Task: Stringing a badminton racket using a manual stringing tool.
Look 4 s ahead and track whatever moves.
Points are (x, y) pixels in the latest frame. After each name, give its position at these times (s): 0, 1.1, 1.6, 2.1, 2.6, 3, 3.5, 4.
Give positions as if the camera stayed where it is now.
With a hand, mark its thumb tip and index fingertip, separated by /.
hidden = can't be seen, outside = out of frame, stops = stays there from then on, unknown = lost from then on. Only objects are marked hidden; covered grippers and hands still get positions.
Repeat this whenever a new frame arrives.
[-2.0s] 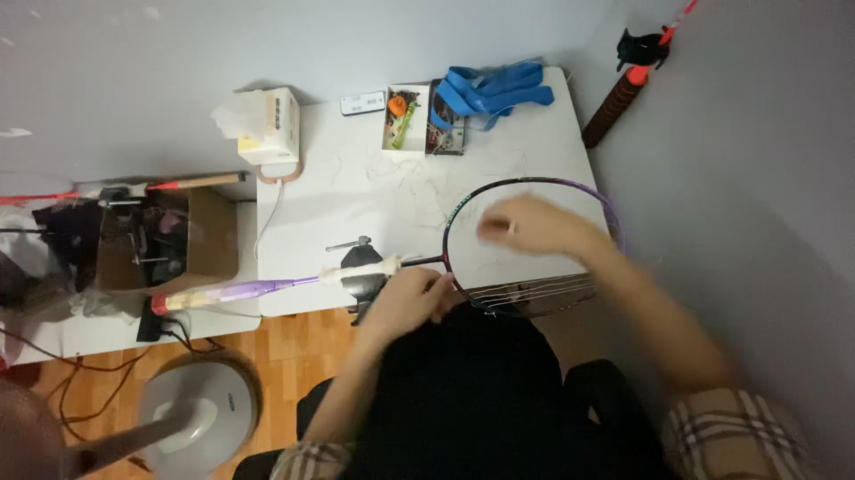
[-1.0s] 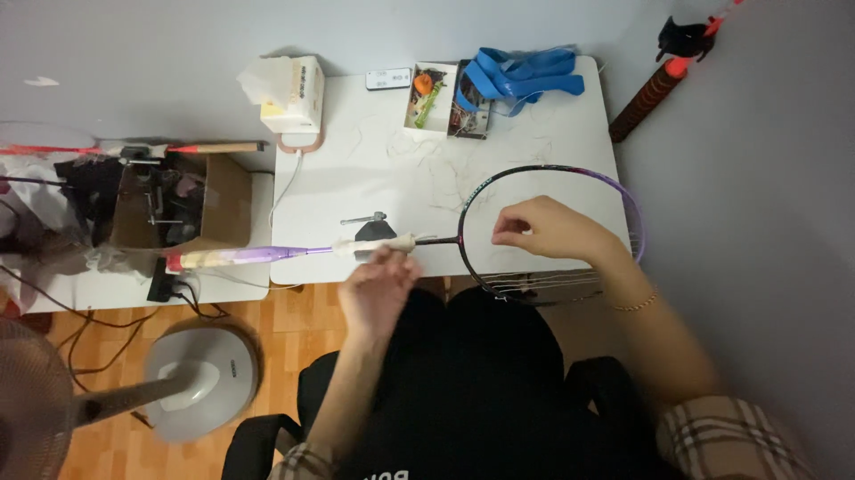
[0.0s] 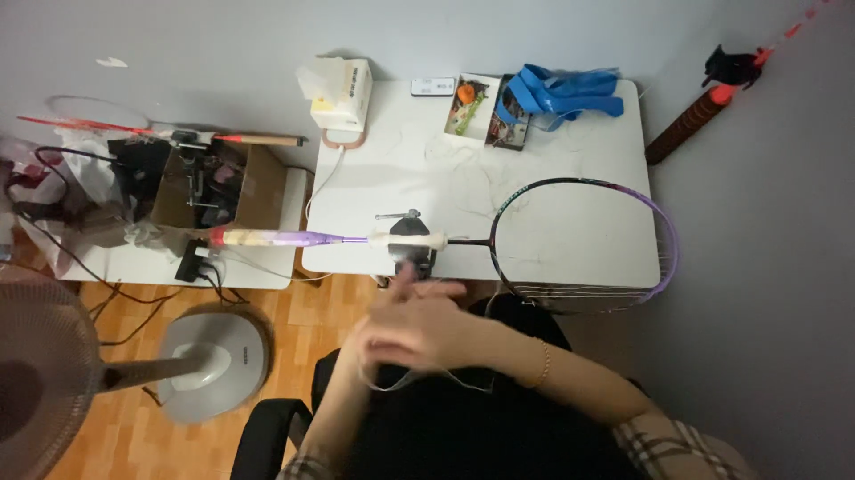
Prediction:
white racket string: (401, 381) (442, 121) (470, 179) (447, 148) (473, 152) (382, 183) (402, 194) (442, 146)
left hand: (400, 270)/(447, 286) (404, 129)/(419, 123) (464, 192)/(483, 165) (417, 182)/(424, 187) (443, 196)/(457, 165) (286, 107)/(297, 101) (296, 81)/(313, 115) (403, 153)/(420, 146)
right hand: (369, 351)/(371, 345) (469, 83)/(458, 90) (473, 154)/(479, 166) (479, 78)/(477, 62) (496, 79)/(507, 88) (451, 252)/(453, 262) (464, 247)/(450, 236) (473, 148)/(463, 126)

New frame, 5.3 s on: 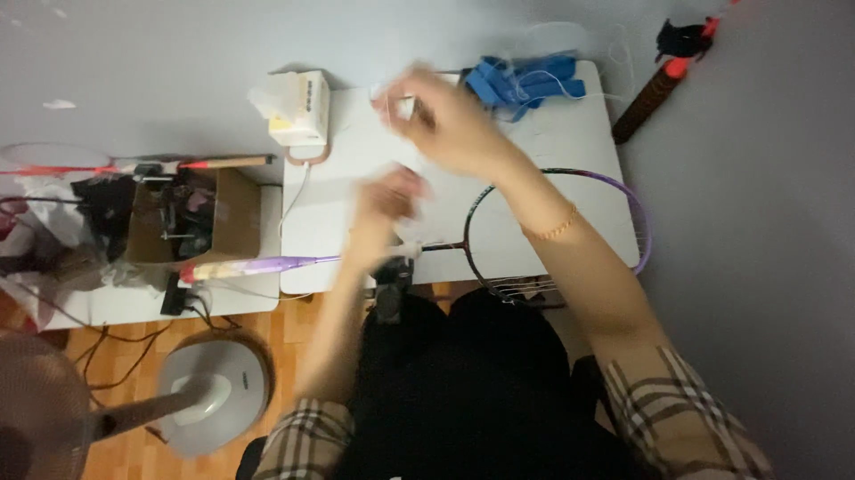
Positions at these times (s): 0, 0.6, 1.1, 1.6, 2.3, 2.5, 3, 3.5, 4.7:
white racket string: (394, 120) (417, 71) (361, 148) (335, 181) (420, 145) (336, 188) (377, 184) (414, 192) (369, 166)
left hand: (408, 203)/(422, 203) (457, 224)/(460, 212) (272, 119)/(284, 102) (284, 123)/(301, 129) (405, 201)/(414, 205) (187, 77)/(219, 88) (343, 142)/(357, 170) (444, 231)/(453, 224) (297, 147)/(316, 165)
right hand: (384, 121)/(380, 109) (418, 44)/(414, 93) (407, 163)/(414, 175) (426, 170)/(433, 133) (422, 101)/(417, 92) (411, 241)/(413, 253) (403, 202)/(405, 188) (415, 113)/(406, 139) (396, 147)/(391, 115)

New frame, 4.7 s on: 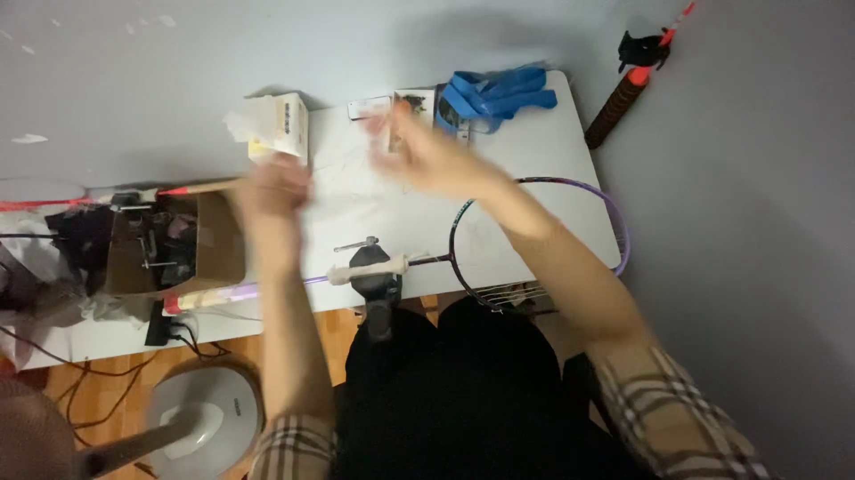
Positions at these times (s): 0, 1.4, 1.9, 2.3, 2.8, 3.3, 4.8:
white racket string: (347, 180) (367, 187) (399, 185) (384, 169) (446, 214) (442, 214) (522, 246)
left hand: (274, 165)/(294, 182) (288, 100)/(299, 103) (323, 85)/(333, 80) (307, 89)/(321, 82) (445, 238)/(452, 219) (438, 228)/(448, 236) (430, 216)/(433, 213)
right hand: (373, 161)/(367, 128) (405, 237)/(409, 250) (415, 225)/(419, 233) (409, 189)/(416, 188) (447, 198)/(453, 196) (452, 196)/(461, 191) (612, 242)/(605, 242)

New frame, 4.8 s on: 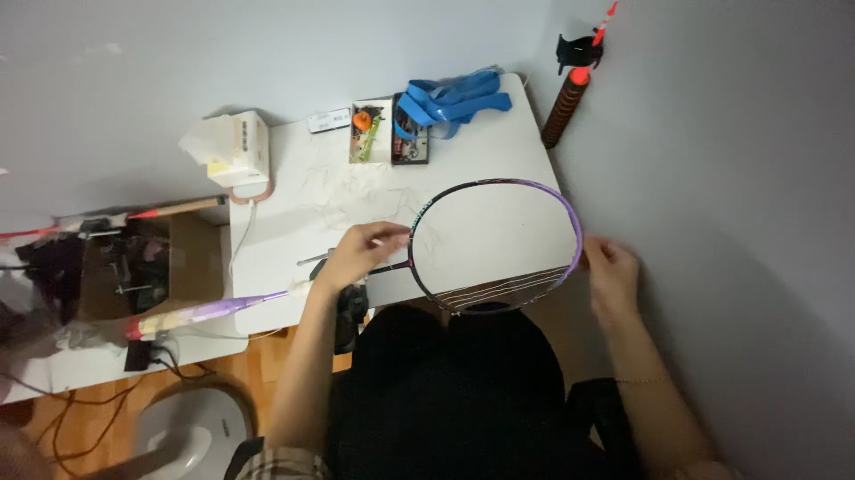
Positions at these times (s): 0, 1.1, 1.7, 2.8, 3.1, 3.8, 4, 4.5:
white racket string: (494, 253) (461, 251) (488, 269) (453, 301) (436, 142) (463, 229) (464, 109) (449, 253)
left hand: (399, 232)/(402, 228) (348, 215)/(340, 199) (387, 231)/(398, 220) (506, 251)/(515, 289) (360, 118)/(370, 119) (487, 216)/(493, 219) (415, 103)/(433, 97) (501, 262)/(492, 249)
right hand: (585, 242)/(579, 242) (590, 242)/(584, 245) (660, 328)/(607, 329) (375, 321)/(376, 336) (556, 193)/(535, 181) (397, 229)/(391, 217) (538, 188)/(529, 186) (396, 242)/(386, 236)

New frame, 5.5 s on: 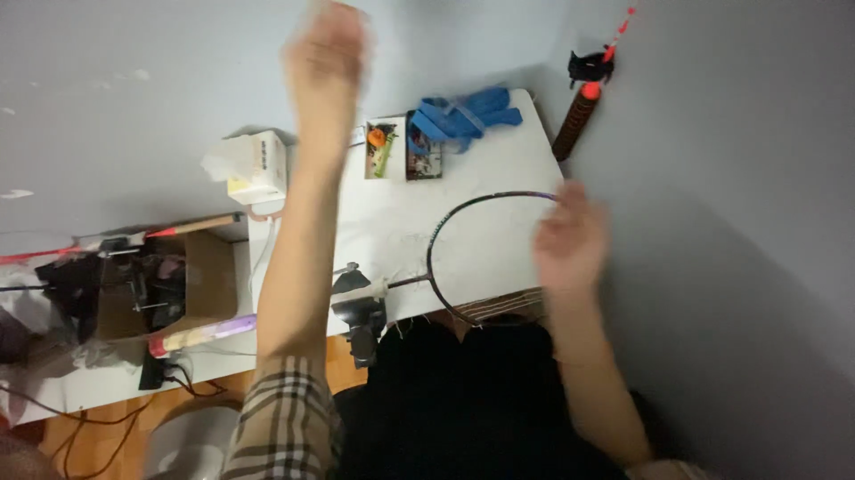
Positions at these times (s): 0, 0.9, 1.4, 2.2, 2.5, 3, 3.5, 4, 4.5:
white racket string: (461, 127) (440, 149) (463, 212) (447, 226) (403, 176) (426, 258) (474, 255) (477, 267) (466, 267)
left hand: (348, 42)/(358, 22) (314, 67)/(315, 46) (430, 191)/(449, 180) (447, 204)/(456, 185) (185, 55)/(216, 63) (458, 213)/(473, 211) (438, 170)/(429, 145) (415, 286)/(404, 292) (356, 280)/(354, 287)
right hand: (590, 204)/(575, 188) (573, 218)/(576, 228) (482, 228)/(486, 209) (441, 266)/(441, 238) (564, 225)/(575, 234) (398, 283)/(396, 267) (586, 221)/(588, 220) (592, 221)/(597, 224) (593, 222)/(601, 223)

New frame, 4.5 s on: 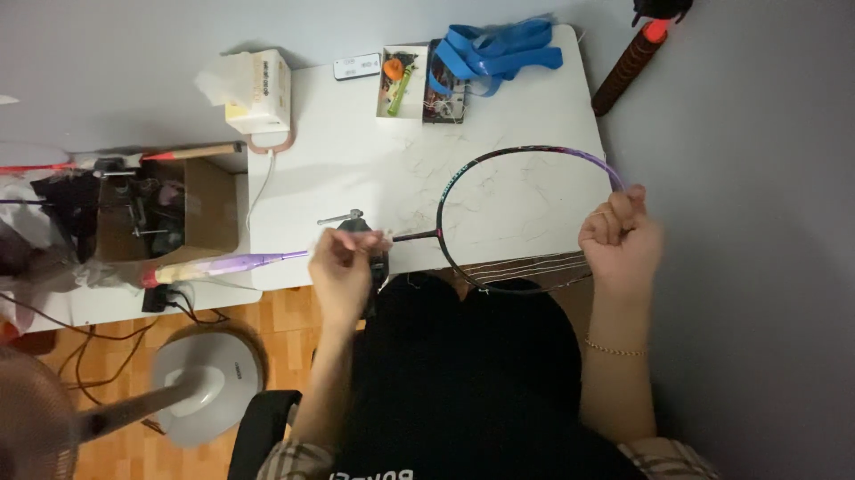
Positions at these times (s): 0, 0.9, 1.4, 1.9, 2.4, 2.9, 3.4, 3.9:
white racket string: (481, 233) (410, 242) (407, 250) (455, 266) (460, 268) stops
left hand: (360, 239)/(358, 247) (372, 231)/(380, 221) (375, 229)/(376, 233) (443, 278)/(448, 258) (456, 272)/(449, 253) (457, 269)/(440, 263) (453, 269)/(445, 259) (457, 270)/(458, 261)
right hand: (629, 191)/(638, 194) (419, 300)/(434, 274) (430, 255)/(421, 270) (460, 274)/(461, 266) (466, 271)/(470, 262) stops

